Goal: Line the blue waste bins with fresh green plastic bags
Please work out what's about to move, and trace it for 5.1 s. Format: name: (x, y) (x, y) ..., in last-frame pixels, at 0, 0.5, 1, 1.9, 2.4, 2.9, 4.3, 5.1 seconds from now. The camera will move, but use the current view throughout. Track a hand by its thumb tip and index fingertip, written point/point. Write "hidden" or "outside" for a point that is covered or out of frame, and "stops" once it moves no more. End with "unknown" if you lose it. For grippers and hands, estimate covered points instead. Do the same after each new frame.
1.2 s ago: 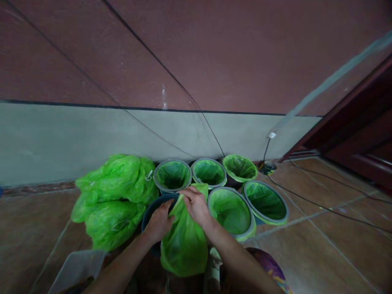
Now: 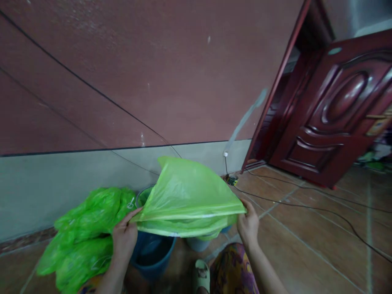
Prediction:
green plastic bag: (187, 200) (204, 210) (209, 219) (200, 218) (186, 218) (177, 214) (199, 245) (175, 251)
left hand: (135, 222)/(141, 209) (155, 213)/(156, 222) (165, 214)/(162, 208) (149, 210)/(149, 211) (133, 212)/(138, 208) (124, 211)/(125, 208) (174, 221)/(184, 236) (155, 236)/(155, 236)
right hand: (240, 211)/(238, 200) (248, 211)/(245, 207) (250, 208)/(247, 201) (244, 217)/(240, 207) (231, 244)/(228, 239) (226, 249)/(220, 236) outside (191, 242)/(188, 239)

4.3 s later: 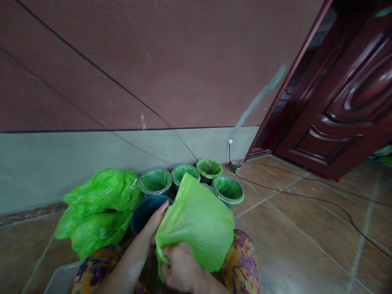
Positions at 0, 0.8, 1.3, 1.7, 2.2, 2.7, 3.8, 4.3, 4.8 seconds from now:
green plastic bag: (196, 225) (173, 228) (134, 249) (142, 247) (164, 219) (154, 216) (176, 217) stops
left hand: (172, 202)/(182, 216) (153, 214)/(153, 214) (110, 239)/(111, 235) (110, 232)/(109, 229) (124, 215)/(122, 210) unknown
right hand: (164, 269)/(164, 267) (189, 222)/(186, 218) (177, 228)/(167, 241) (185, 221)/(184, 221) (210, 201)/(209, 193) (211, 202)/(207, 196) (225, 185)/(225, 180) (214, 193)/(205, 202) (211, 205)/(216, 193)

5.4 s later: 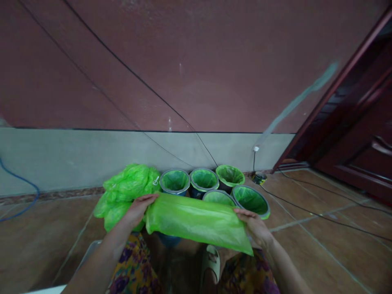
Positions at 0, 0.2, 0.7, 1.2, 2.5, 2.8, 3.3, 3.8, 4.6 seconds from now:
green plastic bag: (196, 222) (197, 220) (196, 211) (192, 206) (192, 206) (179, 206) (159, 207) (180, 217) (179, 214)
left hand: (159, 199)/(157, 197) (159, 208)/(160, 199) (153, 201)/(154, 200) (150, 195)/(151, 194) (139, 186)/(141, 190) (137, 184)/(136, 186) (152, 190)/(149, 190) (178, 213)/(186, 207) (180, 214)/(181, 218)
right hand: (236, 215)/(234, 211) (235, 218)/(232, 205) (234, 208)/(234, 209) (239, 204)/(236, 200) (248, 201)/(245, 198) (220, 204)/(218, 201) (189, 216)/(185, 209) (180, 214)/(178, 212) (181, 199)/(183, 202)

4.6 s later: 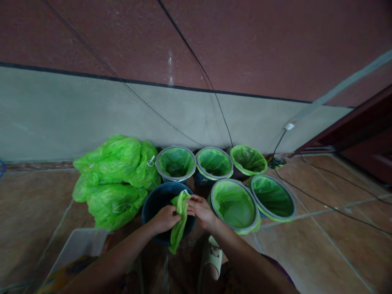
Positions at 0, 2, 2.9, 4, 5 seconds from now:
green plastic bag: (179, 219) (172, 222) (174, 221) (171, 220) (170, 223)
blue waste bin: (165, 208) (165, 208) (165, 208) (165, 208) (170, 224)
left hand: (181, 217)/(181, 221) (139, 207)/(140, 206) (158, 190)/(157, 187) (162, 187)/(163, 187) (159, 193)/(157, 193)
right hand: (184, 200)/(187, 201) (205, 214)/(204, 204) (197, 198)/(194, 192) (182, 188)/(179, 186) (181, 194)/(180, 190)

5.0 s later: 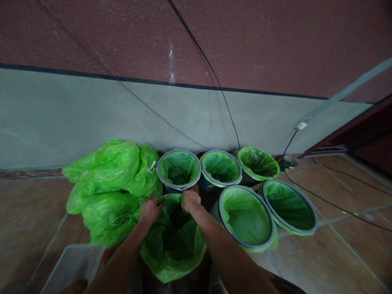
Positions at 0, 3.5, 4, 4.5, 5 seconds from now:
green plastic bag: (173, 238) (176, 226) (175, 226) (177, 225) (180, 225)
left hand: (160, 203)/(159, 203) (196, 262)/(195, 248) (185, 254)/(184, 262) (192, 264)/(194, 249) (157, 257)/(162, 262)
right hand: (186, 204)/(184, 199) (209, 244)/(209, 247) (207, 243)/(205, 243) (201, 244)/(202, 243) (216, 237)/(214, 238)

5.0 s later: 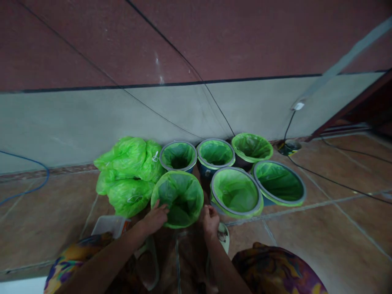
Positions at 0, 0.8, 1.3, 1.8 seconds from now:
green plastic bag: (178, 198) (180, 200) (180, 199) (171, 202)
blue waste bin: (178, 202) (180, 203) (180, 202) (171, 206)
left hand: (161, 220)/(165, 224) (172, 221)/(172, 229) (195, 222)/(198, 217) (173, 223)/(180, 213)

